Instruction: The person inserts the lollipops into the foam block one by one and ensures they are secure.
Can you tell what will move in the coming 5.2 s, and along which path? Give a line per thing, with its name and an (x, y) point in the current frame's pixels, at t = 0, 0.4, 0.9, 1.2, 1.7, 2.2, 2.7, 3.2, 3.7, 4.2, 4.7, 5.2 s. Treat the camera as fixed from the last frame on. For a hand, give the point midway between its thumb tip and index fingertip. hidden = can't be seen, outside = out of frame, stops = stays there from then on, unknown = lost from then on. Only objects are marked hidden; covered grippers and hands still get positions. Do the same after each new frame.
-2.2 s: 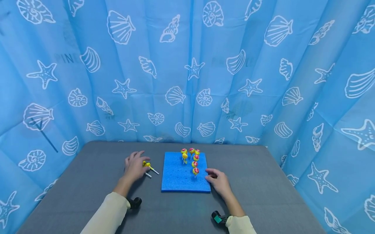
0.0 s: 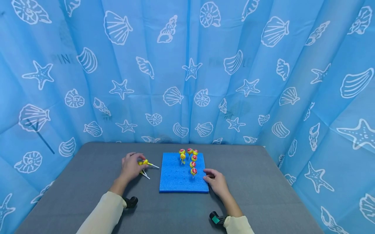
yellow and red lollipop: (145, 162) (146, 157) (154, 155) (158, 153) (163, 153) (166, 154) (171, 155) stops
left hand: (150, 163) (150, 159) (158, 155) (162, 154) (167, 152) (170, 153) (176, 154) (177, 155) (175, 154) (171, 157) (162, 159) (155, 161)

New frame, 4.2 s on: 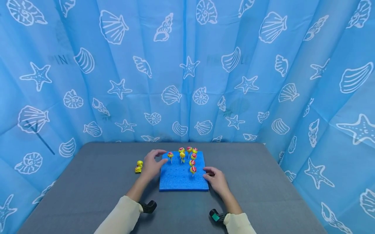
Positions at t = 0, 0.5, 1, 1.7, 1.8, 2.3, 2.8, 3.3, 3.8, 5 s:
yellow and red lollipop: (140, 163) (140, 163) (140, 163) (140, 163) (140, 163) (140, 163) (142, 165) (146, 162) (154, 159) (163, 159)
left hand: (170, 155) (161, 158) (155, 160) (148, 161) (147, 161) (146, 162) (147, 164) (151, 162) (159, 159) (169, 159)

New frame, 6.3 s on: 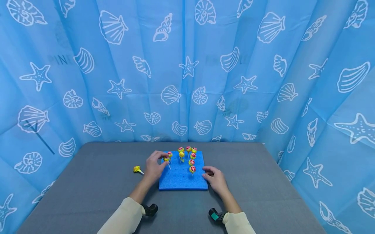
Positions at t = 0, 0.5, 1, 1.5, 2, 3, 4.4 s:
left hand: (172, 159) (173, 159) (175, 159) (173, 159) (170, 162) (153, 166) (144, 168)

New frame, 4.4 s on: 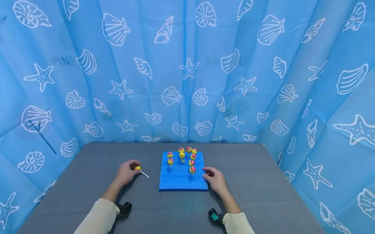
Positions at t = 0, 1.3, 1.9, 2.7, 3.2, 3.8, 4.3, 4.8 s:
yellow and red lollipop: (138, 168) (147, 162) (155, 162) (160, 162) (163, 162) (166, 165) (167, 166) (168, 168)
left hand: (144, 168) (153, 161) (161, 160) (166, 161) (170, 161) (173, 163) (174, 166) (174, 167)

